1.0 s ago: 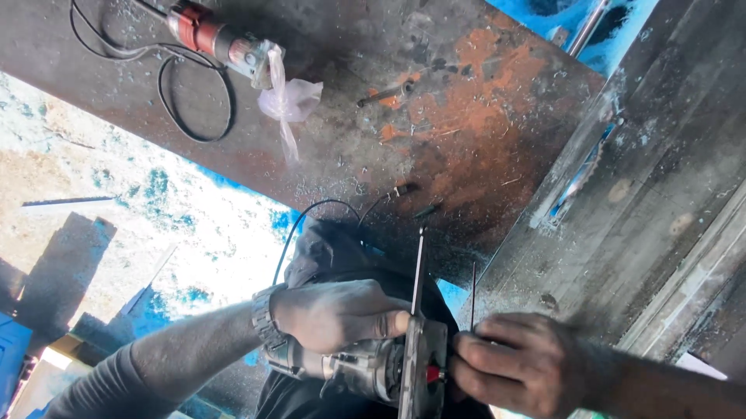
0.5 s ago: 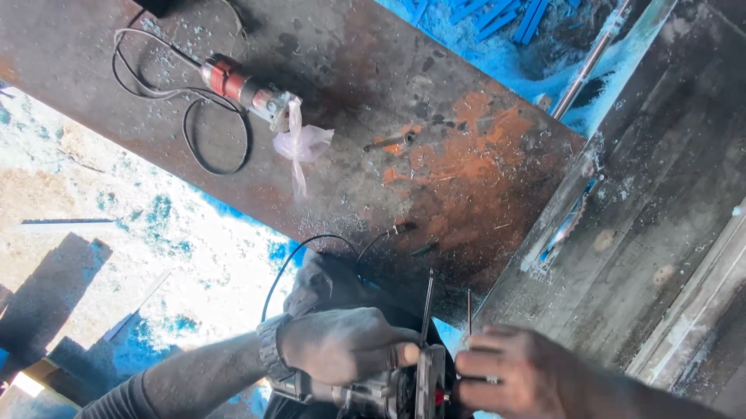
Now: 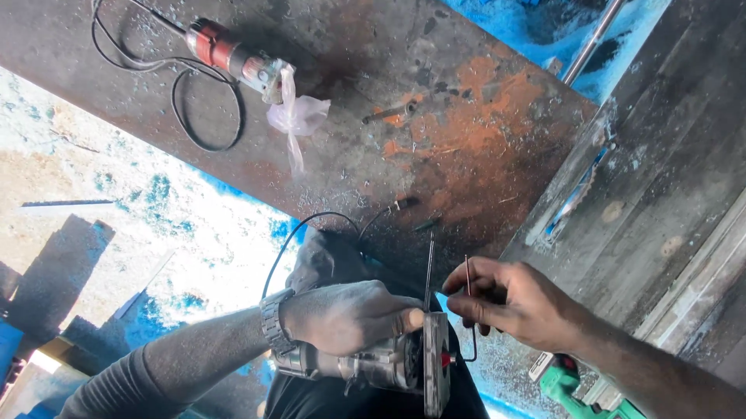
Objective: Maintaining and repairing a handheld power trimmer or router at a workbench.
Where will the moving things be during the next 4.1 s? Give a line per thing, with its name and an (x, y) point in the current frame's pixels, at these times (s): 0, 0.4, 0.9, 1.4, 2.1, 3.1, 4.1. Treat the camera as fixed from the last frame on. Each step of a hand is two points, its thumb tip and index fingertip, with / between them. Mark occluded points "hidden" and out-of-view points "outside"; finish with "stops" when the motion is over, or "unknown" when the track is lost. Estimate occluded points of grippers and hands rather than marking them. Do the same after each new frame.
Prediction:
grey trim router: (367, 361) (369, 346) (376, 299) (362, 203) (369, 158) stops
L-shaped hex key: (471, 312) (512, 296) (440, 237) (498, 204) (481, 249) hidden hidden
dark flat spanner: (388, 113) (388, 113) (388, 113) (388, 113) hidden (366, 198) (287, 99)
thin steel spanner: (429, 277) (429, 263) (450, 238) (463, 223) (448, 242) (385, 221) hidden
left hand: (416, 322)/(384, 344) (411, 314)/(398, 323) (416, 283)/(393, 276) (373, 220)/(362, 176) (409, 111)/(404, 106) (377, 178)/(374, 177) (317, 119)/(304, 116)
right hand: (457, 307)/(456, 290) (501, 294)/(491, 274) (422, 230)/(423, 239) (488, 184)/(481, 218) (477, 229)/(462, 252) (374, 222)/(383, 230) (404, 236)/(399, 255)

